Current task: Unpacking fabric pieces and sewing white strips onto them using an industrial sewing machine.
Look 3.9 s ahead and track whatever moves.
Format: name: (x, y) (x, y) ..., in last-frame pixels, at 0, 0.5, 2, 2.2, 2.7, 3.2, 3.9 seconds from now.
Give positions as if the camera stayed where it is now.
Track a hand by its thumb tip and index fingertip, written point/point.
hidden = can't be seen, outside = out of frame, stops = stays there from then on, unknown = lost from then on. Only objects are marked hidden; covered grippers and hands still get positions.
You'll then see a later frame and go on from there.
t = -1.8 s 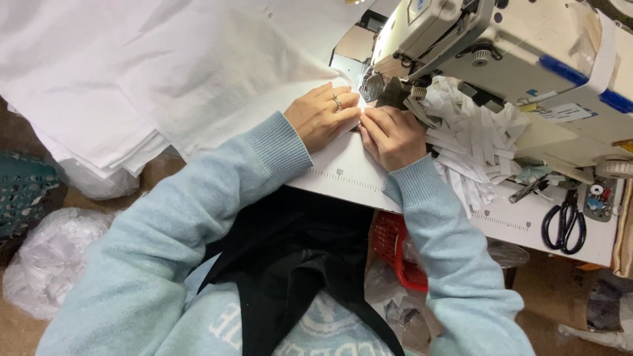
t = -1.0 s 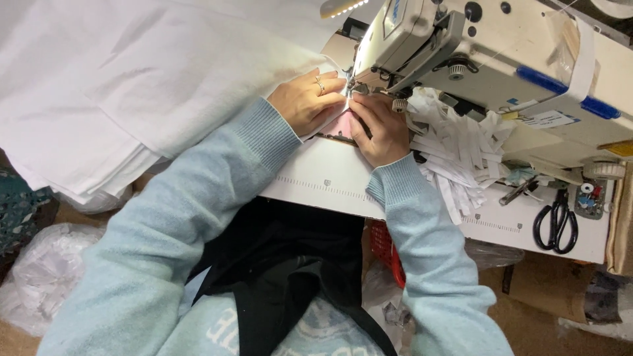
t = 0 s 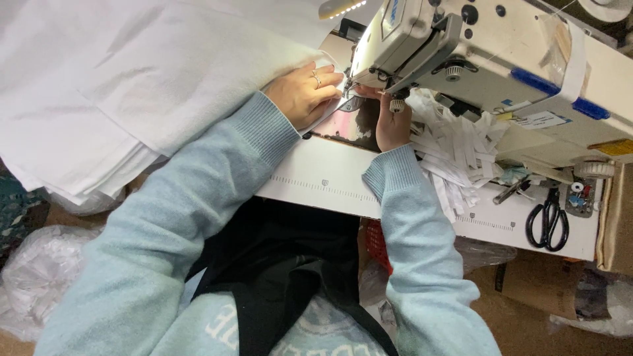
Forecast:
white fabric piece marked 3A1-31: (193, 69) (195, 70) outside outside outside outside outside
white strip: (349, 94) (357, 99) hidden outside outside outside outside
left hand: (336, 98)/(336, 96) (331, 104)/(329, 104) outside outside outside outside outside
right hand: (389, 90)/(361, 91) (388, 88)/(369, 89) outside outside (291, 43)/(319, 1) outside (302, 11)/outside

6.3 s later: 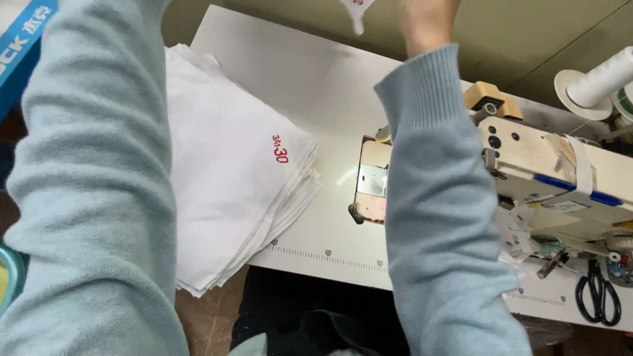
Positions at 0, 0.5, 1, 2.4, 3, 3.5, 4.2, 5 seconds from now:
white fabric piece marked 3A1-31: hidden (301, 78) (311, 104) stops
white fabric piece marked 3A1-30: (213, 163) (213, 163) (202, 177) (266, 198) (283, 204) (299, 210) (318, 233) (318, 233)
white strip: hidden hidden hidden hidden hidden (481, 234) (433, 283) (424, 285)

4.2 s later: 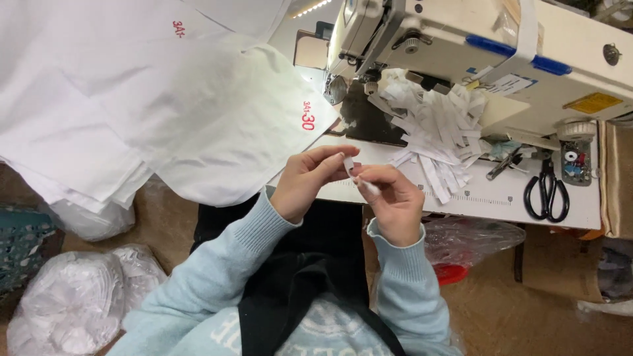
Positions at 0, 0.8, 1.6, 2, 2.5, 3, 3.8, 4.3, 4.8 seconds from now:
white fabric piece marked 3A1-30: (203, 114) (203, 114) (203, 114) (203, 114) (203, 114) (204, 101) (195, 100) (191, 90) (187, 87)
white strip: (356, 174) (342, 173) (338, 179) (338, 188) (335, 168) (331, 109) (327, 107) (328, 93) (328, 90)
left hand: (342, 155)/(354, 145) (334, 171)/(318, 117) (332, 179)/(322, 118) (336, 171)/(324, 119) (329, 153)/(307, 115) (320, 125)/(324, 116) (321, 124)/(325, 111) (321, 105)/(326, 92) (322, 100)/(325, 89)
right hand: (358, 182)/(364, 176) (341, 169)/(339, 183) (336, 181)/(341, 177) (365, 178)/(359, 159) (340, 158)/(338, 155) (333, 105)/(334, 102) (329, 115)/(327, 108) (329, 109)/(329, 92) (331, 107)/(329, 88)

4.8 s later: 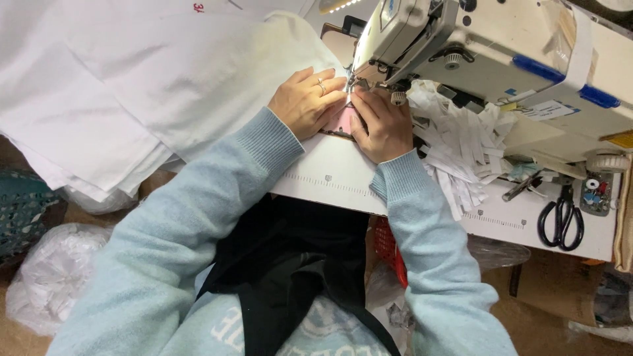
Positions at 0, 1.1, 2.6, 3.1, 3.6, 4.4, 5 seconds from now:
white fabric piece marked 3A1-30: (203, 79) (205, 77) (215, 94) outside outside outside outside
white fabric piece marked 3A1-29: (54, 94) (54, 94) (54, 94) (54, 94) (54, 94) (54, 94) (86, 52)
white strip: (349, 96) (353, 91) (359, 106) outside outside outside outside
left hand: (342, 105)/(345, 94) (343, 93)/(337, 95) (142, 50)/(97, 69) unknown
right hand: (350, 114)/(350, 94) (388, 84)/(361, 88) (242, 192)/(240, 186) unknown

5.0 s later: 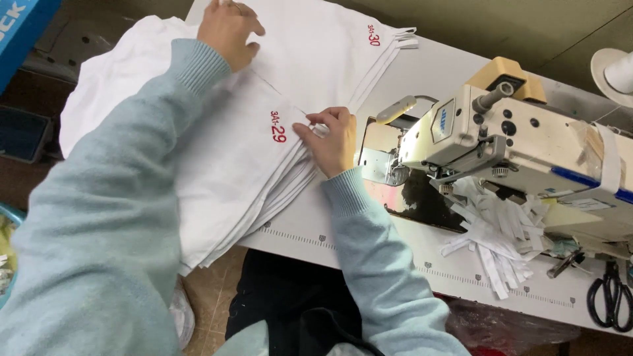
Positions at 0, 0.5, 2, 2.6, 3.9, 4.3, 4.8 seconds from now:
white fabric piece marked 3A1-29: (203, 148) (218, 174) (265, 177) (263, 192) stops
white strip: hidden hidden hidden (495, 209) (411, 281) (411, 284) (408, 286)
left hand: (257, 43)/(261, 33) (337, 159)/(331, 160) (375, 250)/(374, 216) (414, 273)/(424, 259) (407, 272)/(389, 219) (406, 279)/(387, 227) (407, 281)/(387, 223)
right hand: (296, 125)/(307, 119) (355, 186)/(355, 184) (447, 193)/(450, 193) (505, 207)/(500, 207) (415, 272)/(413, 276) (415, 270)/(413, 274) (416, 276)/(425, 261)

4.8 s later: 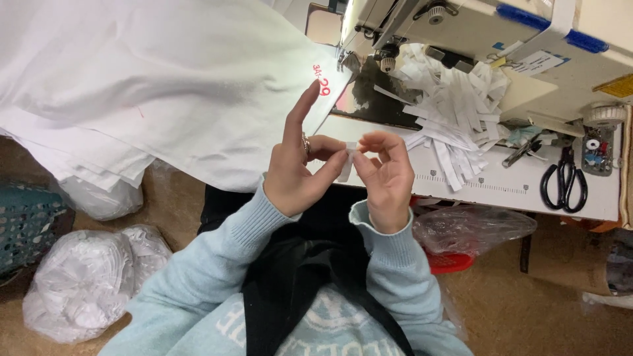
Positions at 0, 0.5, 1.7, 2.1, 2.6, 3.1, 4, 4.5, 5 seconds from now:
white fabric piece marked 3A1-29: (183, 89) (183, 89) (177, 71) (173, 72) (177, 77) (169, 68) (171, 69) (170, 69) (170, 60)
white strip: (347, 161) (337, 182) (343, 75) (339, 83) (340, 84) (341, 70) (346, 62) stops
left hand: (343, 154)/(312, 84) (337, 161)/(319, 85) (337, 83)/(335, 81) (333, 99)/(337, 90) (331, 100)/(339, 86) (327, 90)/(337, 70) (324, 85)/(331, 72) (325, 82)/(333, 64) (331, 77)/(331, 72)
right hand: (357, 153)/(368, 138) (347, 167)/(345, 165) (360, 93)/(362, 88) (345, 84)/(344, 80) (343, 89)/(343, 80) (347, 86)/(345, 68) (367, 67)/(351, 68) (378, 55)/(355, 59) (378, 50)/(355, 64)

